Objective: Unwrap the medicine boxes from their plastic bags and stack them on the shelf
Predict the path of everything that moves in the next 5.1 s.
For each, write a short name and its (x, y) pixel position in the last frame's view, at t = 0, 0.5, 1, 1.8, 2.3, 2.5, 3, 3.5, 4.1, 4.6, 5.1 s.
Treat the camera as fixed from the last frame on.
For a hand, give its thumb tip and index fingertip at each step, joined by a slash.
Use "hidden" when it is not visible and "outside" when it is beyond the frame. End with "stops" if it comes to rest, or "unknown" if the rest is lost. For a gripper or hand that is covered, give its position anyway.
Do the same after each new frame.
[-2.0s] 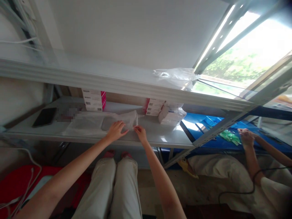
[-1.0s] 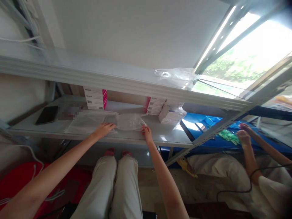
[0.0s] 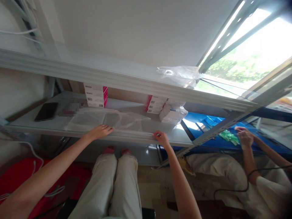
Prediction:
clear plastic carrier bag: (130, 123) (129, 124) (126, 124) (124, 125) (123, 126) (124, 127) (120, 128) (116, 127) (117, 125) (118, 125) (116, 125)
left hand: (107, 131)/(112, 131) (109, 135)/(114, 134) (107, 138)/(113, 135) (112, 125)/(113, 122) (114, 126)/(114, 128) (113, 126)/(112, 128) (118, 116)/(116, 119) (112, 112)/(112, 115) (109, 112)/(109, 114) (113, 113)/(112, 112) (109, 112)/(109, 112)
right hand: (153, 135)/(153, 135) (143, 122)/(139, 116) (119, 113)/(123, 113) (121, 108)/(122, 109) (119, 108)/(122, 110) (119, 107)/(122, 109) (117, 109)/(117, 110) unknown

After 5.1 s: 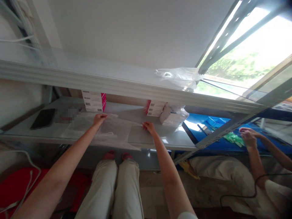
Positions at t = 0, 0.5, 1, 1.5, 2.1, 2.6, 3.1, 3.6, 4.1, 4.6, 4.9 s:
clear plastic carrier bag: (115, 130) (116, 129) (117, 129) (116, 130) (116, 131) (116, 132) (115, 135) (111, 133) (91, 128) (84, 128) (82, 129)
left hand: (108, 116)/(108, 117) (108, 117)/(108, 117) (107, 115)/(106, 115) (95, 137)/(93, 148) (99, 142)/(98, 147) (103, 144)/(101, 147) (100, 146)/(100, 149) (95, 143)/(99, 145) (72, 136)/(75, 142) (59, 135)/(62, 141) (62, 136)/(66, 142)
right hand: (142, 122)/(142, 126) (141, 124)/(140, 124) (141, 121)/(141, 121) (141, 137)/(141, 137) (143, 142)/(143, 143) (127, 123)/(126, 120) (107, 122)/(108, 122) (108, 114)/(107, 115) (88, 109)/(89, 109) (76, 114)/(78, 112) (75, 114)/(77, 113)

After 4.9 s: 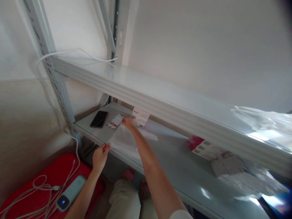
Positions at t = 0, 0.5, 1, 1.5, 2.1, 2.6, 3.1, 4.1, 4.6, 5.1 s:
clear plastic carrier bag: (124, 141) (124, 140) (127, 141) (129, 143) (129, 141) (130, 141) (130, 142) (129, 143) (129, 142) hidden
left hand: (110, 144)/(110, 151) (115, 147)/(111, 155) (123, 162)/(117, 169) (125, 139)/(125, 132) (126, 141)/(125, 133) stops
right hand: (121, 123)/(122, 122) (121, 122)/(122, 121) (121, 125)/(122, 121) (126, 130)/(126, 123) (141, 136)/(139, 130) (137, 139)/(137, 129) (147, 157)/(147, 149) (123, 129)/(120, 125) (134, 133)/(134, 128) (164, 146)/(164, 139)

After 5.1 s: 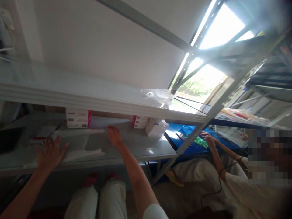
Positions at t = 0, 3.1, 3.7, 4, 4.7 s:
stack of pink and white medicine boxes: hidden (128, 129) (120, 140) stops
clear plastic carrier bag: hidden (128, 124) (120, 136) (121, 135) (127, 136)
right hand: (108, 133)/(106, 128) (128, 125)/(126, 124) (128, 134)/(127, 134) (126, 135)/(125, 134) (137, 137)/(134, 133)

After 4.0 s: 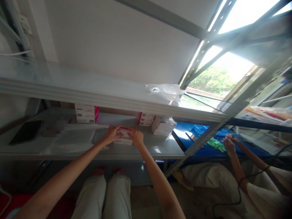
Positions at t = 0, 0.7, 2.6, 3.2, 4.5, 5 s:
clear plastic carrier bag: (125, 132) (129, 133) (126, 139) (125, 139) (124, 143) (125, 142)
left hand: (120, 134)/(122, 129) (113, 133)/(118, 131) (116, 135)/(121, 133) (121, 127)/(123, 128) (121, 142)/(119, 129) (120, 128)/(120, 129)
right hand: (129, 132)/(129, 131) (141, 135)/(137, 130) unknown

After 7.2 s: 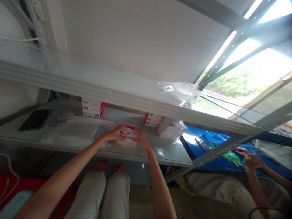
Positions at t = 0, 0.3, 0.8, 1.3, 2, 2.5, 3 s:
stack of pink and white medicine boxes: (129, 134) (129, 134) (128, 134) (129, 135) (133, 128) stops
left hand: (126, 139)/(129, 125) (124, 140)/(126, 123) (121, 141)/(125, 122) (121, 142)/(127, 124) (125, 134)/(129, 119) stops
right hand: (131, 139)/(133, 128) (139, 129)/(137, 126) (140, 131)/(140, 126) (135, 144)/(138, 127) (140, 136)/(143, 120) (140, 137)/(142, 122) (139, 139)/(144, 119)

